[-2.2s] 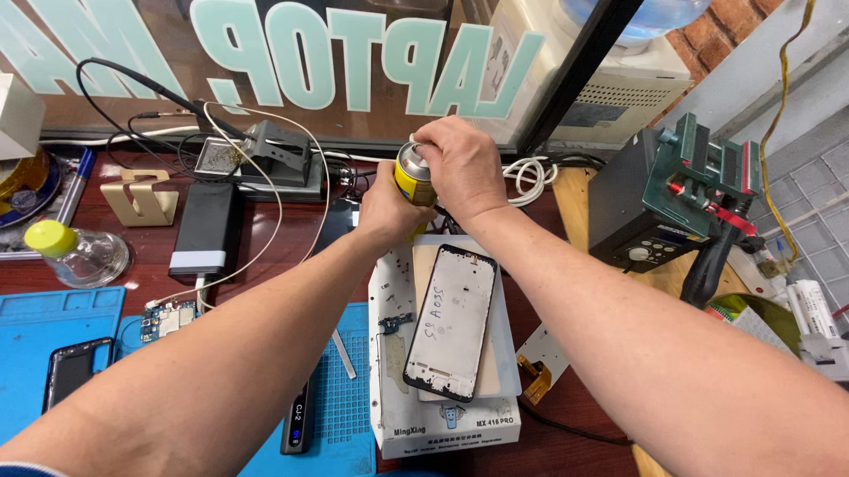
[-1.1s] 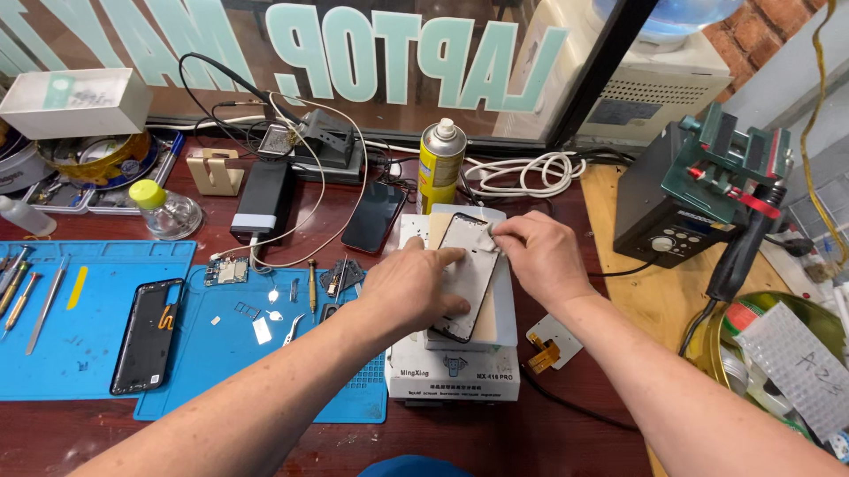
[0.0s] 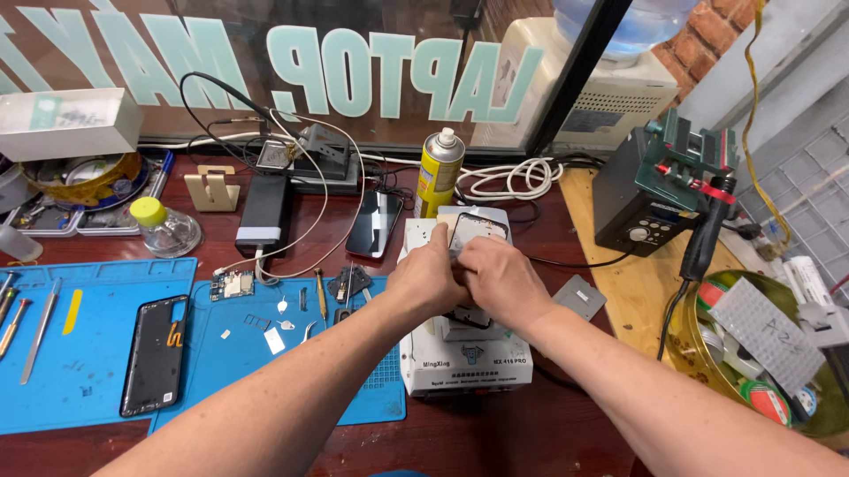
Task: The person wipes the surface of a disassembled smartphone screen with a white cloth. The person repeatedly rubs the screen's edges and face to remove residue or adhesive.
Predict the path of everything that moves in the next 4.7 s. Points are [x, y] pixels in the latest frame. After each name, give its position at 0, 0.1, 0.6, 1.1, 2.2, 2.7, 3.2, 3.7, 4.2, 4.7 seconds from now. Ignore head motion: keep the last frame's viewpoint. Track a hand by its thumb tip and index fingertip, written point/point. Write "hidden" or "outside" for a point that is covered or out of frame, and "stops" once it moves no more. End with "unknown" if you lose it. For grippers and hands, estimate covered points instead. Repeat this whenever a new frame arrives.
disassembled smartphone screen frame: [475, 238] [475, 273] [480, 229] [477, 264] [484, 257] stops
small white cloth: [463, 246] [458, 245] [464, 234] [470, 223] [501, 272] [518, 254] [515, 248] [514, 236] [518, 235] [521, 237]
left hand: [477, 296]/[439, 219] [481, 299]/[440, 232] [486, 294]/[436, 246] [486, 291]/[433, 238] [490, 293]/[466, 231] stops
right hand: [466, 261]/[463, 258] [466, 249]/[464, 241] [464, 249]/[461, 245] [464, 235]/[467, 231] [506, 272]/[502, 275] [517, 245]/[510, 240] [515, 241]/[509, 234] [513, 227]/[513, 221] stops

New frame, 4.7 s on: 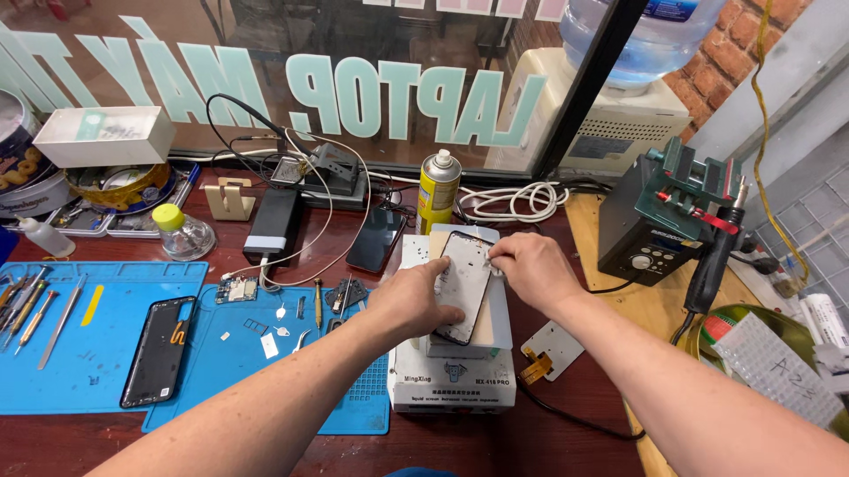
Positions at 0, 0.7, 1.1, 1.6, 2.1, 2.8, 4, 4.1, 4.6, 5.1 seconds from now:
small white cloth: [496, 266] [478, 303] [486, 284] [490, 274] [491, 275] [477, 313] [485, 262] [471, 318] [473, 314] [483, 301]
right hand: [493, 259]/[491, 255] [483, 299]/[480, 297] [484, 274]/[485, 273] [488, 270]/[487, 269] [490, 268]/[488, 267] [484, 304]/[481, 302] [489, 268]/[491, 267] [477, 311]/[477, 308] [482, 309]/[482, 303] [486, 291]/[485, 285]

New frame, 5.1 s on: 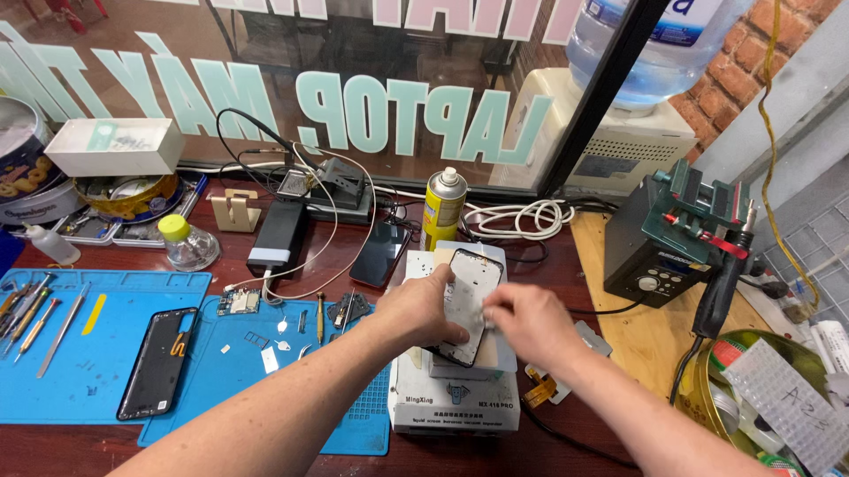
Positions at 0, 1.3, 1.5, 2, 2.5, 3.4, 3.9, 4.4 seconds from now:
small white cloth: [488, 319] [444, 175] [496, 184] [507, 257] [495, 257] [519, 260] [521, 268] [516, 267]
left hand: [462, 346]/[447, 281] [467, 343]/[448, 284] [455, 333]/[450, 277] [466, 350]/[450, 280] [466, 350]/[452, 282] [470, 340]/[452, 279] [470, 256]/[469, 255] [468, 252]/[463, 253]
right hand: [491, 309]/[491, 304] [450, 165]/[447, 161] [508, 181]/[513, 158] [512, 249]/[513, 244] [500, 257]/[499, 254] [515, 253]/[516, 253] stops

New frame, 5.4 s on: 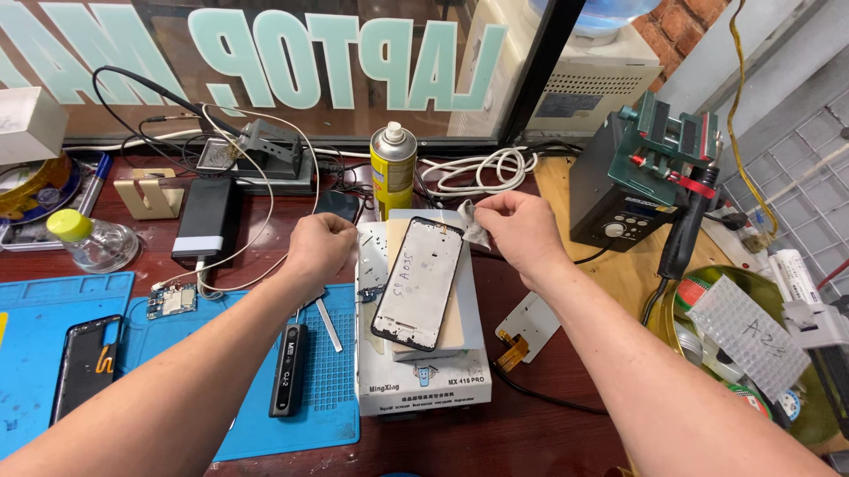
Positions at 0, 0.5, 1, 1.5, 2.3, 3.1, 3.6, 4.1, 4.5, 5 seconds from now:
disassembled smartphone screen frame: [418, 284] [434, 278] [438, 282] [435, 285] [417, 288] [419, 285] [420, 283] [417, 284] [417, 278] [421, 276]
small white cloth: [472, 224] [431, 223] [489, 228] [490, 226] [465, 249] [444, 297] [448, 304] [446, 308] [469, 314] [459, 328]
left hand: [354, 232]/[355, 234] [454, 310]/[413, 266] [455, 319]/[411, 268] [450, 281]/[418, 247] [442, 233]/[428, 228] [437, 268]/[430, 219] [436, 268]/[428, 220] [435, 267]/[427, 219] [416, 279]/[382, 250] [419, 274]/[408, 275]
right hand: [477, 212]/[476, 211] [436, 221]/[436, 216] [469, 216]/[473, 216] [493, 207]/[493, 207] [460, 236]/[462, 236] [444, 294]/[462, 293] [440, 298]/[458, 301] [439, 306]/[456, 310] [464, 298]/[473, 308] [454, 310]/[464, 317]

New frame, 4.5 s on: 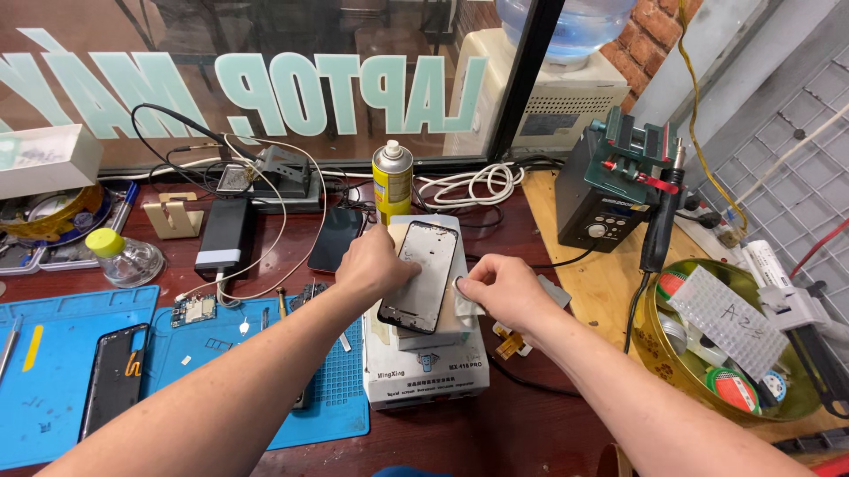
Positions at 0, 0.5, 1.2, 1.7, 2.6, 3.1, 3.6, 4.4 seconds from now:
disassembled smartphone screen frame: [419, 277] [424, 274] [404, 265] [404, 276] [396, 278] stops
small white cloth: [466, 301] [457, 314] [464, 273] [457, 273] [454, 272] [459, 271] [454, 284] [453, 275]
left hand: [417, 271]/[386, 249] [419, 266]/[410, 268] [419, 272]/[419, 275] [426, 294]/[429, 306] [440, 308]/[424, 289] stops
right hand: [460, 286]/[469, 295] [452, 298]/[462, 304] [464, 256]/[467, 266] [455, 269]/[466, 273] [465, 254]/[462, 257] [461, 259]/[465, 264] [460, 270]/[466, 279] [460, 264]/[467, 270]

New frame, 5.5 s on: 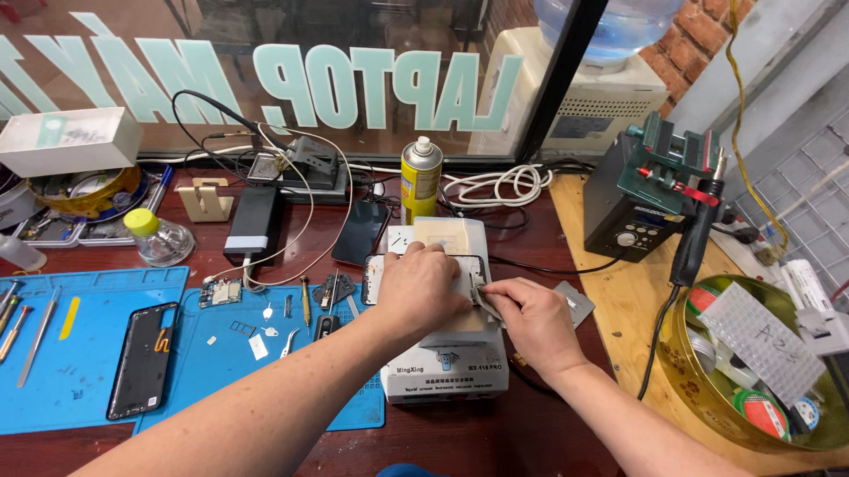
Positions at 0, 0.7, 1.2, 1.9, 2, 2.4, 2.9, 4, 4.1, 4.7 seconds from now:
disassembled smartphone screen frame: [423, 280] [422, 276] [421, 277] [423, 277] [422, 276] [425, 276] [438, 269] [420, 308] stops
small white cloth: [484, 299] [483, 277] [481, 293] [518, 296] [523, 295] [522, 295] [496, 332] [342, 292] [266, 326] [238, 364]
left hand: [462, 307]/[450, 282] [465, 308]/[452, 281] [468, 307]/[451, 282] [467, 307]/[455, 275] [467, 305]/[457, 274] [471, 307]/[460, 272] [475, 295]/[450, 262] [340, 277]/[335, 271] [275, 328]/[264, 331] [360, 301]/[357, 308]
right hand: [488, 287]/[484, 279] [490, 259]/[487, 261] [485, 278]/[487, 282] [521, 279]/[513, 276] [528, 276]/[518, 275] [523, 275]/[521, 267] [490, 309]/[490, 312] [409, 247]/[402, 233] [407, 251]/[398, 236] [420, 243]/[417, 235]

